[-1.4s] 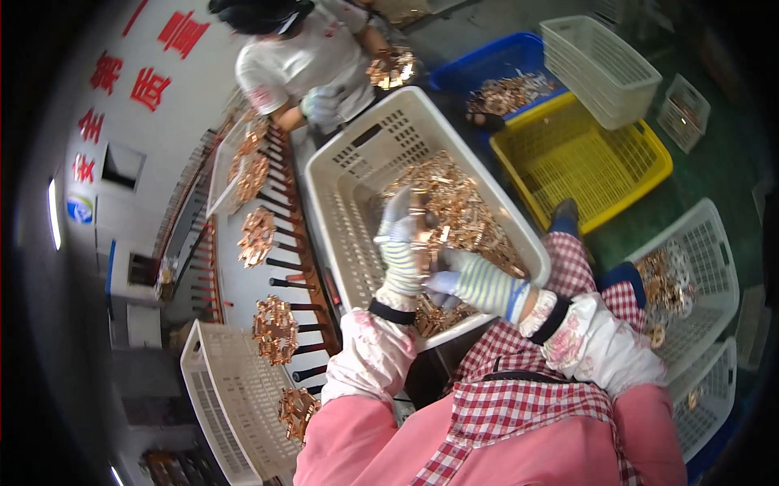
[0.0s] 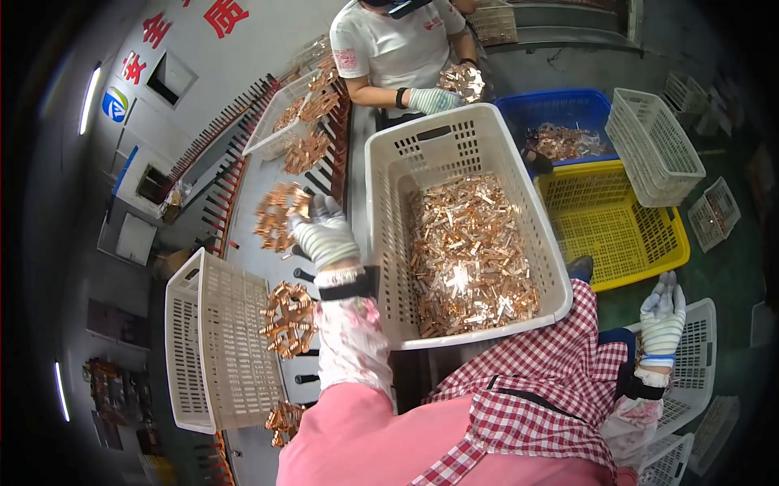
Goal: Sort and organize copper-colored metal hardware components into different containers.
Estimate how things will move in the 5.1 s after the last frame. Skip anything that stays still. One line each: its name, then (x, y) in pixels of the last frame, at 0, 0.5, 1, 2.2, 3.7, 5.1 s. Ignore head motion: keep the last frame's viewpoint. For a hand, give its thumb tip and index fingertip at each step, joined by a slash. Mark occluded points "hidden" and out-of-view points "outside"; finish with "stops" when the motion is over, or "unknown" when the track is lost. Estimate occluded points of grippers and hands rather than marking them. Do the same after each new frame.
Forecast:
white wheel fixture with copper clips: (281, 216) (490, 166) (483, 219) (498, 247) (480, 233) (471, 238)
left hand: (286, 212)/(301, 202) (464, 205)/(472, 205) (444, 206)/(492, 204) (468, 232)/(474, 223) (467, 221)/(479, 218) (451, 228)/(463, 222)
right hand: (674, 289)/(668, 273) (517, 221)/(525, 189) (476, 263)/(485, 258) (501, 244)/(510, 236) (511, 240)/(523, 246) (486, 254)/(493, 249)

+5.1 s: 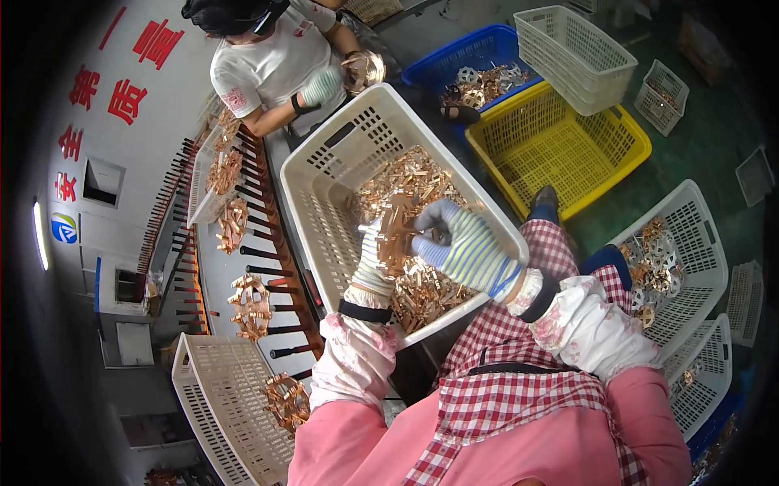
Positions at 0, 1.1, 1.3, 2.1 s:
white wheel fixture with copper clips: (396, 234) (406, 233) (392, 233) (472, 196)
left hand: (391, 221)/(402, 210) (415, 220)/(421, 200) (408, 218)/(411, 196) (355, 199)/(370, 181)
right hand: (420, 241)/(425, 234) (430, 246)/(433, 237) (426, 235)/(431, 212) (503, 206)/(493, 183)

